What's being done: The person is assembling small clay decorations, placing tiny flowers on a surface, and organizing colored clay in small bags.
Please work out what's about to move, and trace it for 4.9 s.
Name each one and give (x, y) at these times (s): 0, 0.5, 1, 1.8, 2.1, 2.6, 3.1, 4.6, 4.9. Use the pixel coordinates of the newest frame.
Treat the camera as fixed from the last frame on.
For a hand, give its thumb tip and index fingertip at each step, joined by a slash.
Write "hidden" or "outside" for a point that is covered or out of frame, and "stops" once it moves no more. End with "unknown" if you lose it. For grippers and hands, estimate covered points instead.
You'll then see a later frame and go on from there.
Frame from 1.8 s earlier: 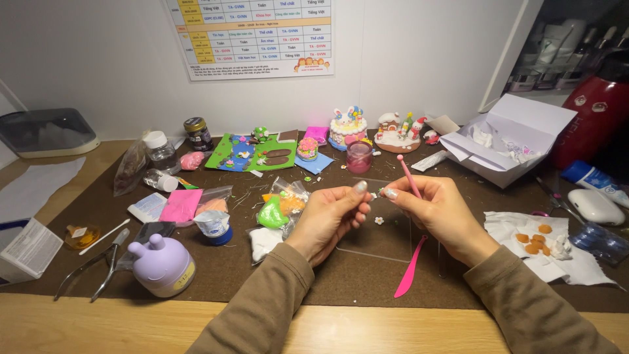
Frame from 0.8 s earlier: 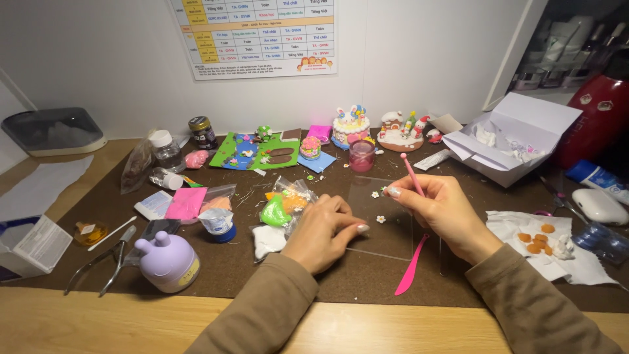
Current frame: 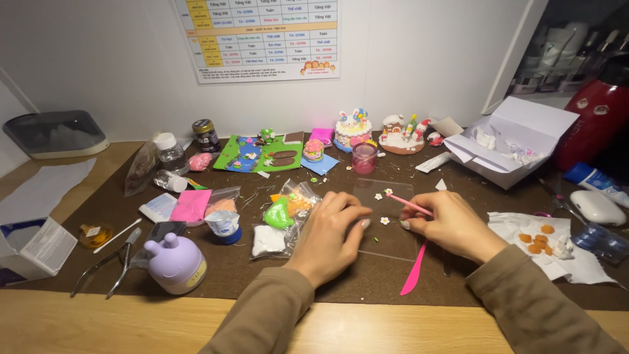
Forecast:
pink ball-tipped sculpting stick: (413, 206) (408, 195) (428, 176) (423, 181) (421, 181) (420, 182) (419, 184) stops
left hand: (366, 222)/(371, 215) (385, 196)/(393, 211) (375, 195)/(380, 207) (374, 195)/(382, 206) (377, 196)/(379, 212) (381, 199)/(379, 211) (378, 197)/(382, 208) (370, 191)/(375, 209) (370, 190)/(374, 210)
right hand: (408, 225)/(404, 218) (387, 211)/(386, 199) (404, 192)/(407, 180) (400, 196)/(401, 188) (399, 198)/(400, 190) (397, 198)/(399, 193) (397, 200)/(398, 196) stops

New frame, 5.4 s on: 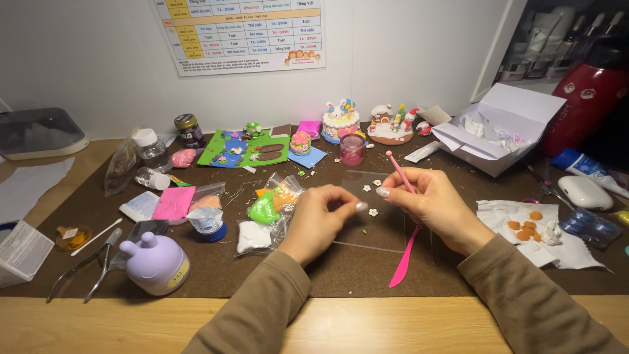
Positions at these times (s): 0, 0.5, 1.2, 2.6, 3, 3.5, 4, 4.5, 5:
pink ball-tipped sculpting stick: (404, 180) (410, 176) (409, 178) (463, 271) (458, 259) stops
yellow sculpting tool with white tips: hidden hidden hidden (439, 204) (439, 204) (439, 204) (441, 196) (398, 207) (421, 186)
left hand: (361, 204)/(360, 206) (341, 215)/(347, 207) (355, 232)/(359, 219) (337, 221)/(349, 210) (363, 249)/(366, 231) (356, 237)/(363, 224) (352, 241)/(358, 230) (335, 196)/(348, 211) (350, 210)/(350, 216)
right hand: (381, 193)/(381, 190) (388, 190)/(387, 187) (388, 191)/(386, 189) (472, 280)/(459, 265) (470, 267)/(456, 253) (474, 244)/(460, 234) (446, 215)/(450, 190) (419, 210)/(406, 184) (390, 199)/(381, 190)

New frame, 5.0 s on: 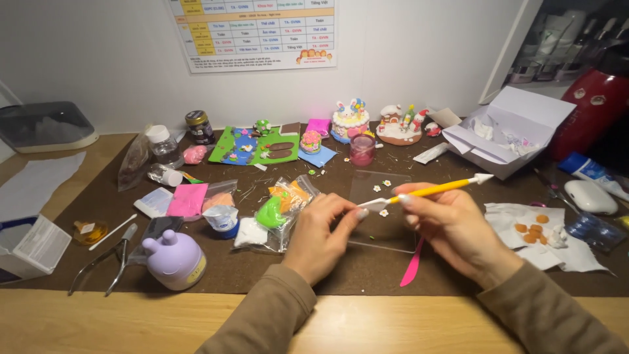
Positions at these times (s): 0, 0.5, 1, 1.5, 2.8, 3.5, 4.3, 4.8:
yellow sculpting tool with white tips: (432, 190) (384, 163) (380, 169) (378, 170) (448, 228) (438, 250) (438, 244) (449, 231)
left hand: (362, 212)/(362, 217) (358, 236)/(351, 207) (359, 235)/(357, 209) (359, 235)/(358, 213) (362, 239)/(359, 213) (364, 239)/(360, 218) (370, 244)/(372, 218) (369, 242)/(368, 220)
right hand: (401, 201)/(392, 192) (370, 180)/(367, 184) (369, 187)/(366, 189) (368, 188)/(366, 189) (403, 227)/(412, 230) (397, 245)/(407, 253) (399, 236)/(404, 244) (409, 220)/(414, 227)

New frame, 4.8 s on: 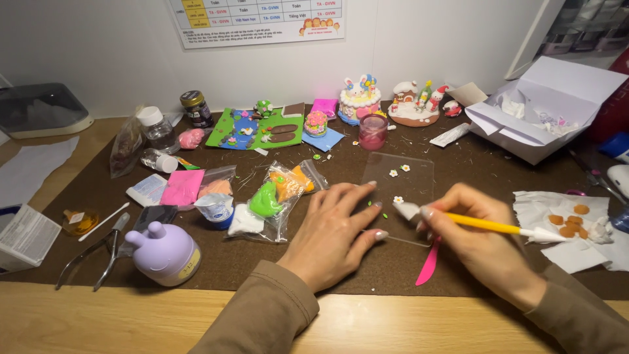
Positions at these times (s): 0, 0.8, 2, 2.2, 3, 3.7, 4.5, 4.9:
pink ball-tipped sculpting stick: (485, 253) (485, 253) (485, 253) (518, 328) (337, 166) (362, 171) stops
yellow sculpting tool with white tips: (477, 223) (488, 203) hidden hidden hidden hidden hidden hidden
metal tweezers: (466, 207) (466, 207) (454, 147) (457, 140) (445, 153) (429, 158) (437, 150) (435, 151)
left hand: (381, 234)/(380, 209) (358, 216)/(358, 195) (398, 204)/(390, 195) (504, 317)/(476, 294) (322, 182)/(310, 176) (366, 197)/(362, 195) (398, 201)/(392, 182) (405, 200)/(408, 195)
right hand: (428, 210)/(432, 217) (478, 185)/(460, 175) (441, 150)/(439, 152) (442, 143)/(445, 154) (428, 150)/(421, 162) (420, 158)/(419, 169) (428, 140)/(422, 155) (428, 139)/(421, 154)

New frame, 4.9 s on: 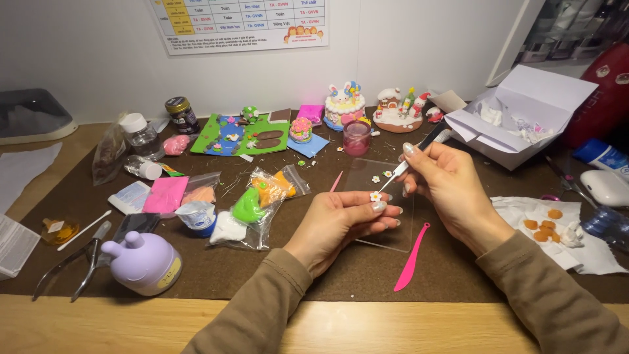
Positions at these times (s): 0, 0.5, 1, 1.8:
metal tweezers: (410, 159) (425, 185) (450, 228) (455, 239)
left hand: (384, 207)/(389, 201) (382, 204)/(387, 207) (383, 206)/(389, 212) (383, 221)/(384, 219)
right hand: (408, 146)/(402, 161) (413, 180)/(427, 192) (441, 225)/(446, 205) (334, 184)/(335, 187)

